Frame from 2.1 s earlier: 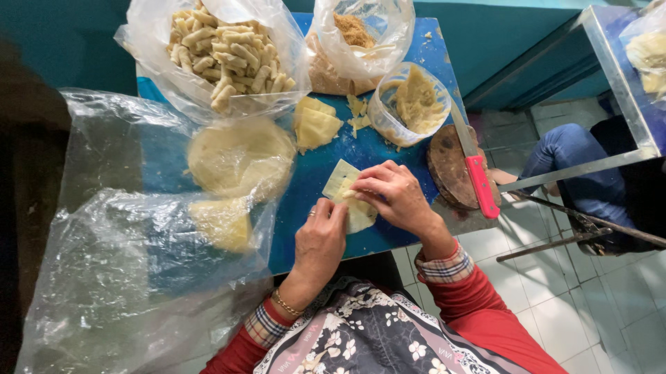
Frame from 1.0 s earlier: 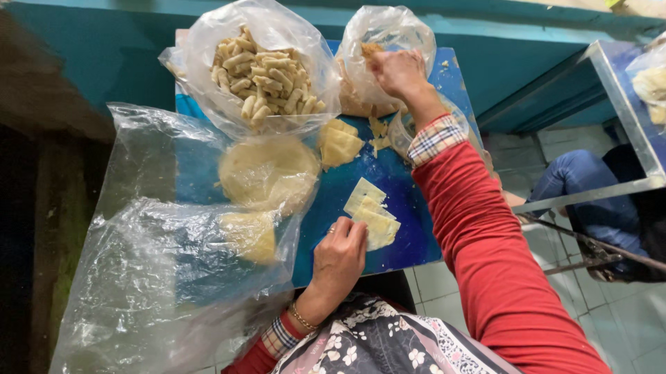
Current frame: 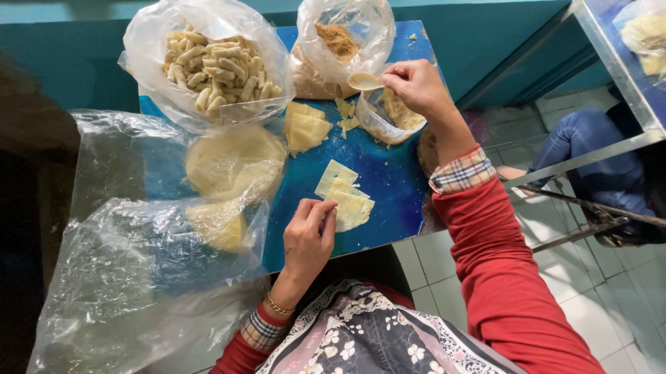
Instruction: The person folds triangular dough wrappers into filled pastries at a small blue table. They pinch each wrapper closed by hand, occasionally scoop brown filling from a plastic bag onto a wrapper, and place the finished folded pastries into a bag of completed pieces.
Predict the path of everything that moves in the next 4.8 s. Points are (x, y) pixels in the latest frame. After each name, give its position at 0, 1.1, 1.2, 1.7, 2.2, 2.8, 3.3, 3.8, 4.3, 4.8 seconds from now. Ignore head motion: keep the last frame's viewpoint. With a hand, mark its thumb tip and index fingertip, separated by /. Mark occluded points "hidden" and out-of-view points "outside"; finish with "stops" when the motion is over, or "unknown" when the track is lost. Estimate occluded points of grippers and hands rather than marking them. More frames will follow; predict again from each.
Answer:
small pale plastic spoon: (367, 81) (354, 173) (352, 199) (356, 204) (377, 132) (350, 58) stops
left hand: (334, 211)/(334, 203) (323, 213)/(323, 203) (331, 218)/(332, 205) (345, 230)/(348, 209) (346, 234)/(342, 215) (337, 234)/(329, 229) (334, 227)/(329, 226) (349, 233)/(345, 223) (343, 224)/(344, 217) (346, 224)/(346, 218)
right hand: (386, 76)/(385, 78) (371, 164)/(368, 163) (366, 187)/(365, 185) (370, 200)/(363, 192) (401, 129)/(396, 129) (376, 157)/(379, 155) (365, 214)/(367, 206) (355, 232)/(352, 215) (352, 218)/(349, 209) (362, 221)/(359, 212)

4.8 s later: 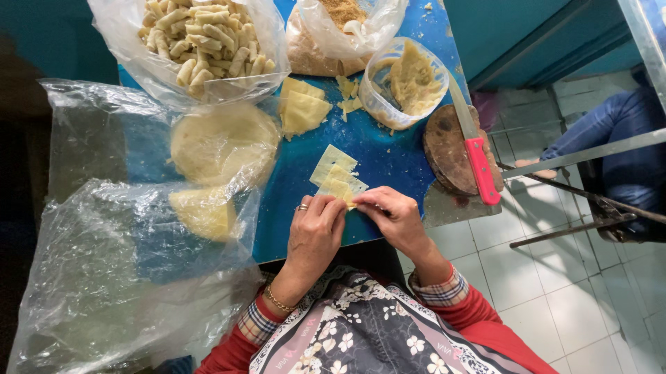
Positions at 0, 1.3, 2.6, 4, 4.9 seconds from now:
pale yellow dough wrapper: (349, 204) (342, 204) (337, 196) (344, 182) (340, 193)
left hand: (342, 211)/(343, 205) (338, 203)/(336, 205) (334, 209)/(332, 192) (340, 195)/(340, 180) (344, 195)/(335, 185)
right hand: (360, 207)/(357, 198) (348, 212)/(350, 205) (346, 201)/(351, 197) (355, 194)/(351, 183) (350, 202)/(348, 184)

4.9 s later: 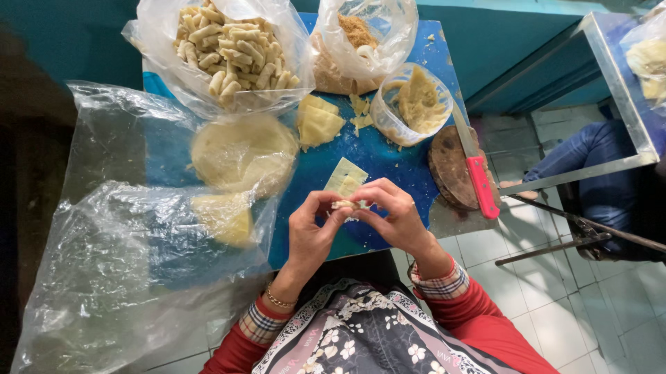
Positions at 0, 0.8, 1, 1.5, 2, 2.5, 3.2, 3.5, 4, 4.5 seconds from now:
small pale plastic spoon: (365, 52) (365, 52) (365, 52) (365, 52) (365, 52) (365, 52) (358, 37) (355, 33) (356, 30) (375, 53)
pale yellow dough wrapper: (346, 205) (337, 198) (332, 197) (332, 198) (328, 202) (251, 32) stops
left hand: (349, 207)/(340, 198) (337, 207)/(338, 193) (331, 202)/(334, 186) (333, 205)/(331, 189) (333, 209)/(327, 196) (349, 225)/(347, 220) (350, 226)/(347, 224) (351, 226)/(347, 224) (349, 224)/(346, 224) (339, 216)/(338, 214)
right hand: (354, 214)/(354, 197) (414, 135)/(420, 127) (367, 197)/(356, 188) (353, 212)/(339, 194) (338, 211)/(338, 197) (274, 26)/outside (363, 53)/(366, 49) (365, 33)/(360, 30) (373, 34)/(360, 31) (404, 55)/(392, 51)

